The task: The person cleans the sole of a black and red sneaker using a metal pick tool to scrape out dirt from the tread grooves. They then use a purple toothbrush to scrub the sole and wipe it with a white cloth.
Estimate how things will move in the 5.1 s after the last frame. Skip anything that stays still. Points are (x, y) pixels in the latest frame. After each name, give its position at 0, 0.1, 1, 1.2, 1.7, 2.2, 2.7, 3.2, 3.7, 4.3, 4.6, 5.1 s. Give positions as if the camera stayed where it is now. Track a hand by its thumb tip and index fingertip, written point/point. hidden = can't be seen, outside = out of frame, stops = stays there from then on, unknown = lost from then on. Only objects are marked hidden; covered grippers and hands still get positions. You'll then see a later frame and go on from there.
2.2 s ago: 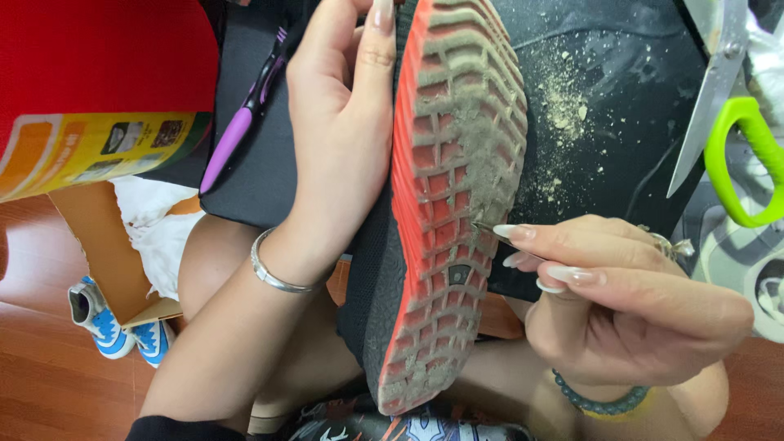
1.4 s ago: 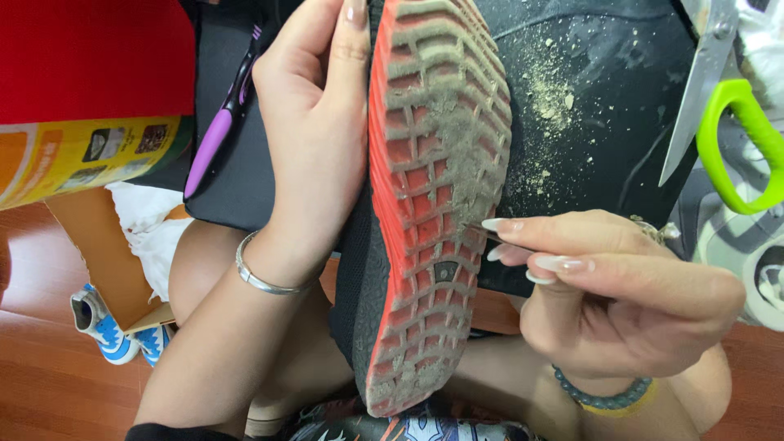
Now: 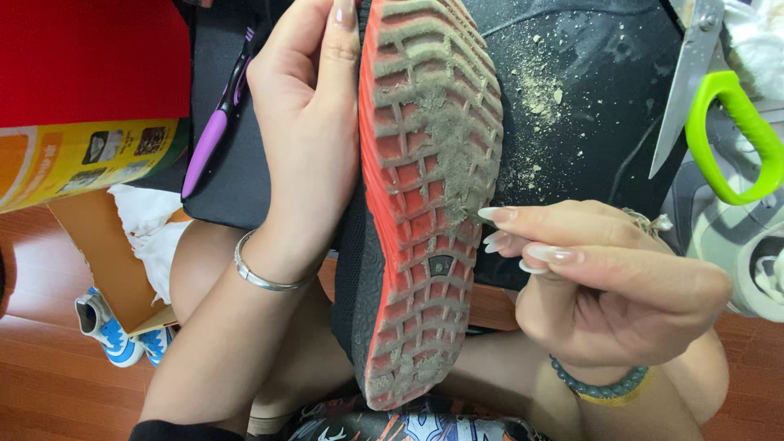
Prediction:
metal tweezers pick tool: (480, 220) (488, 228) (482, 223) (474, 225) (474, 222) (489, 224) (461, 243) (460, 242) (443, 259) (442, 248) (437, 247) (475, 253)
right hand: (543, 226)/(563, 235) (547, 231)/(567, 240) (537, 224)/(555, 239) (542, 230)/(567, 240) (539, 235)/(555, 237) (546, 233)/(579, 237) (525, 280)/(536, 275) (512, 278)/(533, 273) (500, 302)/(522, 289) (490, 299)/(519, 289) (495, 297)/(520, 290) (542, 274)/(568, 266)

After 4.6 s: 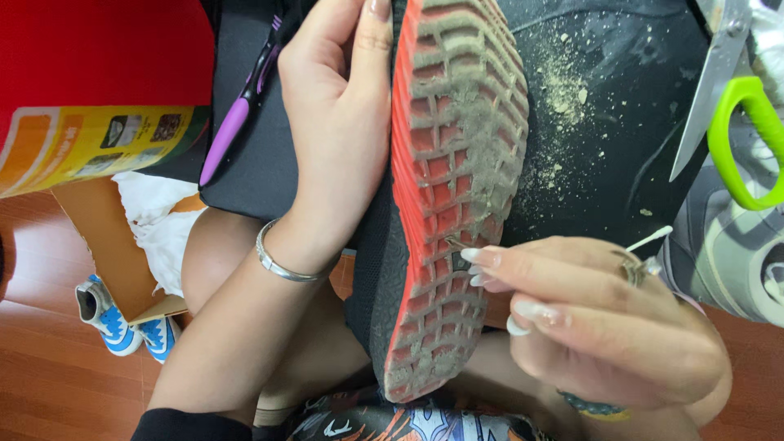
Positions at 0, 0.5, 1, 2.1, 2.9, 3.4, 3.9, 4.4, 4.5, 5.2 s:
metal tweezers pick tool: (457, 244) (493, 252) (494, 244) (592, 205) (592, 209) (589, 206) (599, 213) (593, 206) (594, 209) (587, 205)
left hand: (385, 2)/(404, 11) (381, 2)/(404, 7) (383, 3)/(405, 9) outside outside outside outside outside stops
right hand: (512, 296)/(542, 289) (560, 274)/(589, 266) (552, 255)/(559, 262) (545, 170)/(559, 169) (544, 173)/(575, 167) (541, 178)/(573, 172) (550, 177)/(575, 175) (548, 176)/(573, 174) (548, 178)/(573, 175) (545, 177)/(570, 165)

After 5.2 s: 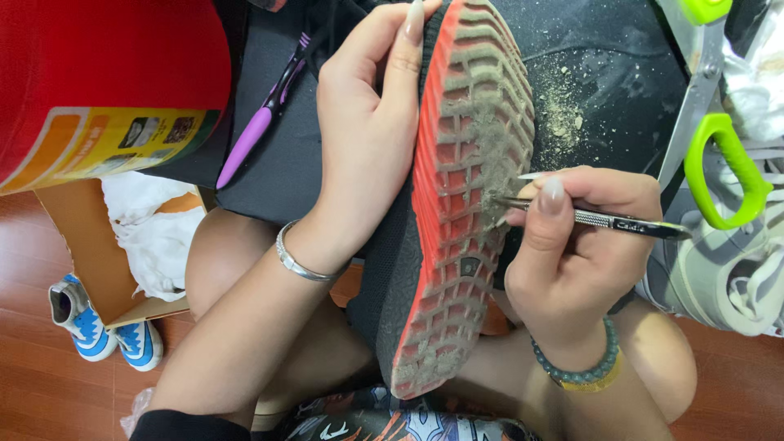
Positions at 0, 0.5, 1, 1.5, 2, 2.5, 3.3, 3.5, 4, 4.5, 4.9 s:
metal tweezers pick tool: (588, 217) (592, 216) (595, 213) (594, 212) (587, 214) (598, 219) (603, 180) (603, 183) (597, 185) (595, 180) (591, 186)
right hand: (553, 191)/(573, 182) (553, 188)/(572, 189) (551, 187)/(571, 185) (550, 185)/(571, 183) (544, 183)/(566, 181) (554, 189)/(578, 184) (559, 154)/(574, 156) (558, 156)/(570, 158) (553, 158)/(564, 160) (552, 152)/(561, 158) (548, 159)/(557, 164)

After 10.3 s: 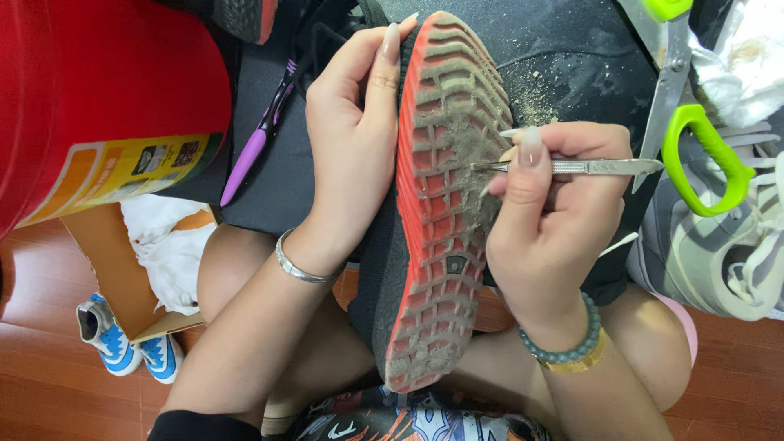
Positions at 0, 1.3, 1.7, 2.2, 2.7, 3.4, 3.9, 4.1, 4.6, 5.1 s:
metal tweezers pick tool: (566, 167) (562, 173) (604, 170) (575, 156) (574, 160) (572, 164) (583, 159) (575, 162) (607, 148) (590, 140)
right hand: (531, 146)/(546, 144) (519, 158)/(528, 157) (564, 146)/(582, 145) (543, 136)/(557, 150) (534, 142)/(555, 152) (536, 148)/(554, 158) (544, 141)/(560, 155) (538, 146)/(551, 159) (569, 127)/(578, 145) (551, 124)/(564, 136)

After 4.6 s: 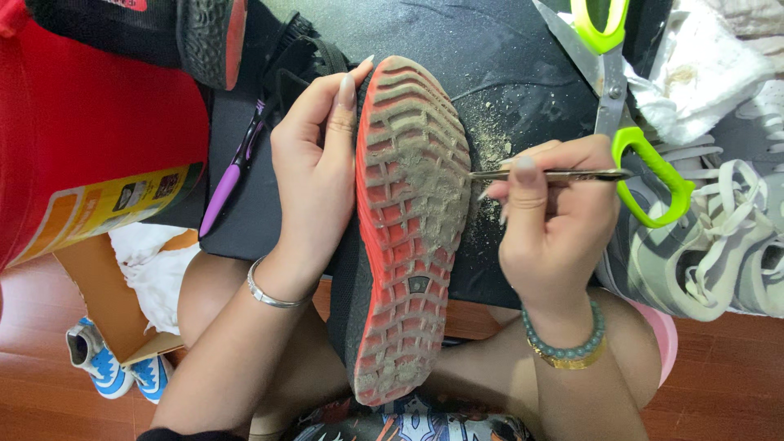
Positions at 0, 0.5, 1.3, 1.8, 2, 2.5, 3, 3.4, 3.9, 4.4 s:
metal tweezers pick tool: (551, 175) (532, 171) (500, 181) (498, 185) (494, 181) (498, 174) (501, 175) (494, 175) stops
left hand: (355, 84)/(375, 71) (352, 83)/(374, 67) (347, 81)/(369, 61) (345, 81)/(367, 60) (344, 77)/(366, 56) (349, 83)/(367, 64) stops
right hand: (516, 158)/(526, 172) (495, 158)/(511, 167) (463, 163)/(482, 174) (463, 166)/(483, 177) (462, 165)/(482, 177) (464, 160)/(483, 174) (464, 162)/(483, 173) (460, 164)/(478, 175) (457, 162)/(476, 170) (454, 163)/(473, 171)

